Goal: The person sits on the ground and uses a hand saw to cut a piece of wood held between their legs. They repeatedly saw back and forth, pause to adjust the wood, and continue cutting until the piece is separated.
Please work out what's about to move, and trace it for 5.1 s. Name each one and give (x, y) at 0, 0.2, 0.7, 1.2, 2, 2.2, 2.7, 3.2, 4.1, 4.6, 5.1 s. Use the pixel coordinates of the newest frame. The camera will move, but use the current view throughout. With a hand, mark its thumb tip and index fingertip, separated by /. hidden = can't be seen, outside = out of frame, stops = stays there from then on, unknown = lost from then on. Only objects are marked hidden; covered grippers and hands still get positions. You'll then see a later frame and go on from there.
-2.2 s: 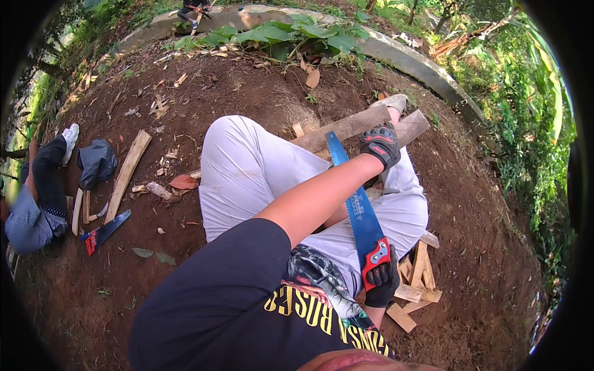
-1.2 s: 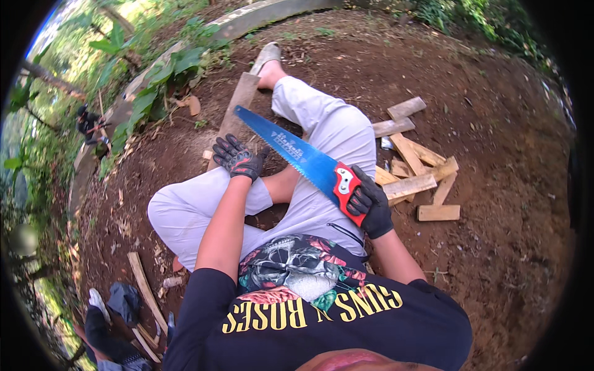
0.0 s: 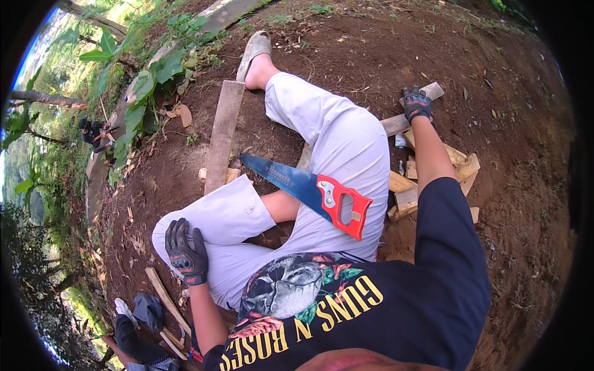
blue hand saw with red handle: (311, 190) (311, 190) (311, 190) (311, 190) (311, 190) (311, 190) (311, 190) (310, 174) (278, 203) (312, 168) (304, 168)
long wooden plank: (224, 134) (224, 134) (224, 134) (224, 134) (224, 134) (224, 134) (224, 134) (224, 134) (224, 134) (223, 129) (222, 120)
short wooden offcut: (425, 95) (420, 93) (306, 128) (243, 204) (422, 118) (519, 123) (466, 132) (437, 137) stops
left hand: (194, 231)/(185, 222) (196, 230)/(186, 222) (211, 224)/(190, 210) (219, 260)/(203, 246) (193, 215)/(203, 208) (360, 287)/(371, 237) (182, 252)/(175, 244) (204, 215)/(184, 205) (249, 171)/(208, 160) (239, 170)/(203, 162) (230, 158)/(201, 146)
right hand: (408, 100)/(407, 90) (414, 95)/(414, 82) (288, 172)/(306, 124) (222, 255)/(225, 224) (453, 166)/(464, 134) (555, 180)/(562, 155) (380, 162)/(393, 133) (342, 187)/(357, 158) (297, 240)/(299, 205) (359, 206)/(352, 173) (357, 207)/(348, 171)

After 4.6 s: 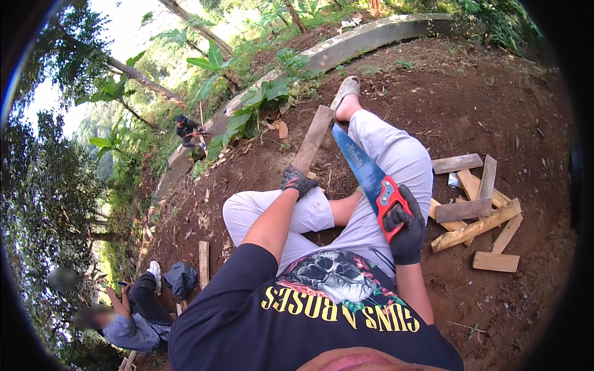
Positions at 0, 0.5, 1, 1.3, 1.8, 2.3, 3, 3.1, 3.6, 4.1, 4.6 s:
blue hand saw with red handle: (371, 178) (364, 176) (352, 166) (348, 167) (360, 175) (328, 172) (284, 153) (287, 155) (291, 159) (307, 168) (305, 165)
left hand: (316, 182)/(288, 169) (311, 170)/(290, 155) (317, 173)/(290, 156) (316, 172)/(294, 152) (310, 184)/(292, 166) (309, 183)/(295, 166) (315, 177)/(298, 159) (315, 178)/(299, 159) (311, 180)/(298, 161) stops
right hand: (402, 211)/(401, 187) (399, 210)/(398, 183) (398, 208)/(401, 183) (397, 208)/(400, 181) (403, 212)/(402, 183) (367, 209)/(371, 186) (315, 167)/(310, 153) (320, 170)/(316, 156) (329, 178)/(322, 162) (344, 192)/(340, 176) (345, 186)/(339, 171)

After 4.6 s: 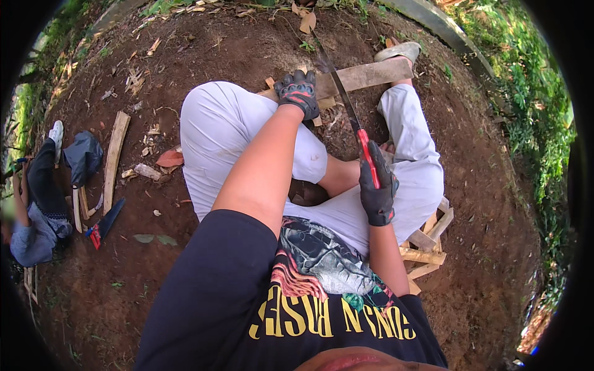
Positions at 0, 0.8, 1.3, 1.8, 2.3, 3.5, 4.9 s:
blue hand saw with red handle: (349, 109) (340, 84) (344, 102) (345, 104) (344, 93) (343, 97) (351, 94)
right hand: (363, 160)/(369, 141) (352, 133)/(357, 114) (354, 147)/(359, 128) (349, 144)/(356, 124) (352, 137)/(359, 118) (356, 142)/(361, 123) (372, 137)/(378, 114)

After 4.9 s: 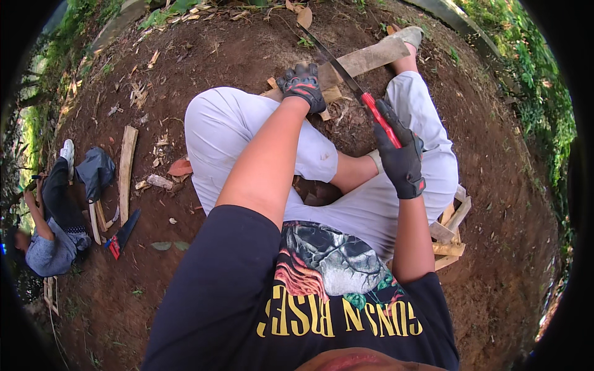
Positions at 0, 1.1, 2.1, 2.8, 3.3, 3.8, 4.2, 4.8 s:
blue hand saw with red handle: (353, 86) (362, 111) (393, 101) (395, 95) (389, 92) (356, 94) (358, 106) (373, 119)
left hand: (320, 104)/(310, 67) (320, 105)/(311, 71) (313, 106)/(300, 65) (337, 104)/(309, 62) (329, 99)/(315, 63) (331, 102)/(318, 67) (323, 103)/(304, 63) (322, 108)/(303, 72)
right hand: (379, 129)/(383, 105) (387, 167)/(391, 142) (404, 160)/(412, 140) (413, 153)/(418, 136) (399, 144)/(411, 123) (378, 152)/(391, 123) (375, 154)/(387, 133) (380, 166)/(390, 145)

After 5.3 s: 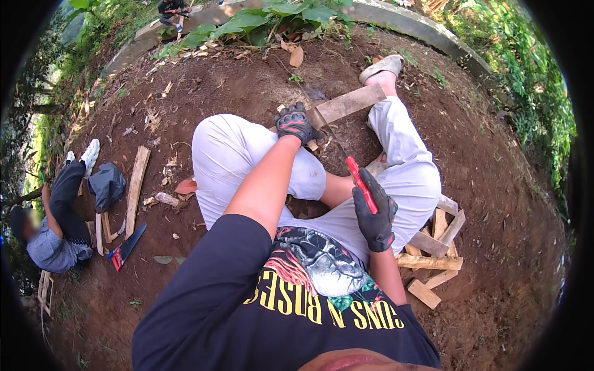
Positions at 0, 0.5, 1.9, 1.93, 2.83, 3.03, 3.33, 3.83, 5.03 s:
blue hand saw with red handle: (340, 147) (336, 142) (331, 127) (325, 120) (342, 145) (342, 136) (330, 133) (337, 120) (360, 109)
long wooden plank: (329, 111) (330, 111) (329, 116) (329, 115) (329, 115) (328, 114) (327, 113) (326, 109) (320, 102)
left hand: (320, 138)/(298, 106) (318, 141)/(294, 109) (322, 139)/(302, 113) (322, 139)/(302, 114) (321, 140)/(301, 112) (321, 138)/(302, 111) (319, 138)/(300, 113) (318, 138)/(295, 105) (293, 110)/(290, 104)
right hand: (356, 190)/(363, 170) (353, 186)/(358, 167) (357, 165)/(361, 148) (352, 155)/(356, 138) (370, 189)/(374, 171) (373, 177)/(376, 159) (350, 171)/(353, 154) (356, 170)/(362, 151) (355, 141)/(364, 123)

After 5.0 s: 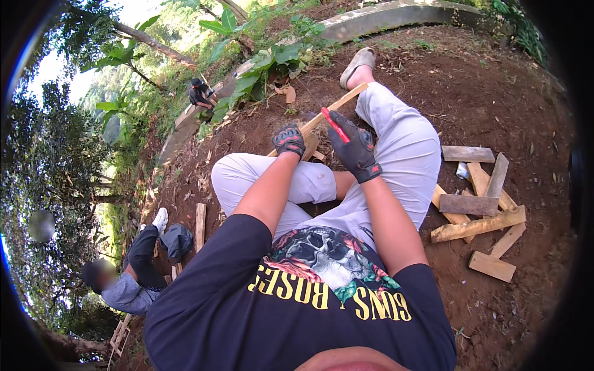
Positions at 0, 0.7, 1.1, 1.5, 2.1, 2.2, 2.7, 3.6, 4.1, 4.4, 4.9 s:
blue hand saw with red handle: (318, 107) (309, 120) (299, 119) (311, 136) (290, 118) (300, 127) (282, 111) (286, 116) (297, 132) (285, 121) (310, 153)
long wooden plank: (316, 121) (320, 121) (315, 118) (314, 115) (314, 116) (315, 116) (312, 113) (318, 117) (316, 113) (307, 110) (316, 114)
left hand: (297, 137)/(294, 133) (305, 136)/(300, 134) (312, 134)/(299, 133) (310, 133)/(298, 127) (313, 134)/(303, 129) (314, 135)/(304, 131) (311, 133)/(301, 127) (314, 134)/(304, 129) (311, 132)/(300, 129) stops
right hand: (329, 133)/(329, 116) (330, 146)/(330, 129) (322, 144)/(320, 129) (339, 166)/(336, 149) (314, 137)/(311, 124) (328, 151)/(324, 135) (305, 132)/(302, 118) (308, 136)/(307, 122) (316, 155)/(314, 136) (306, 140)/(302, 124) (331, 182)/(331, 161)

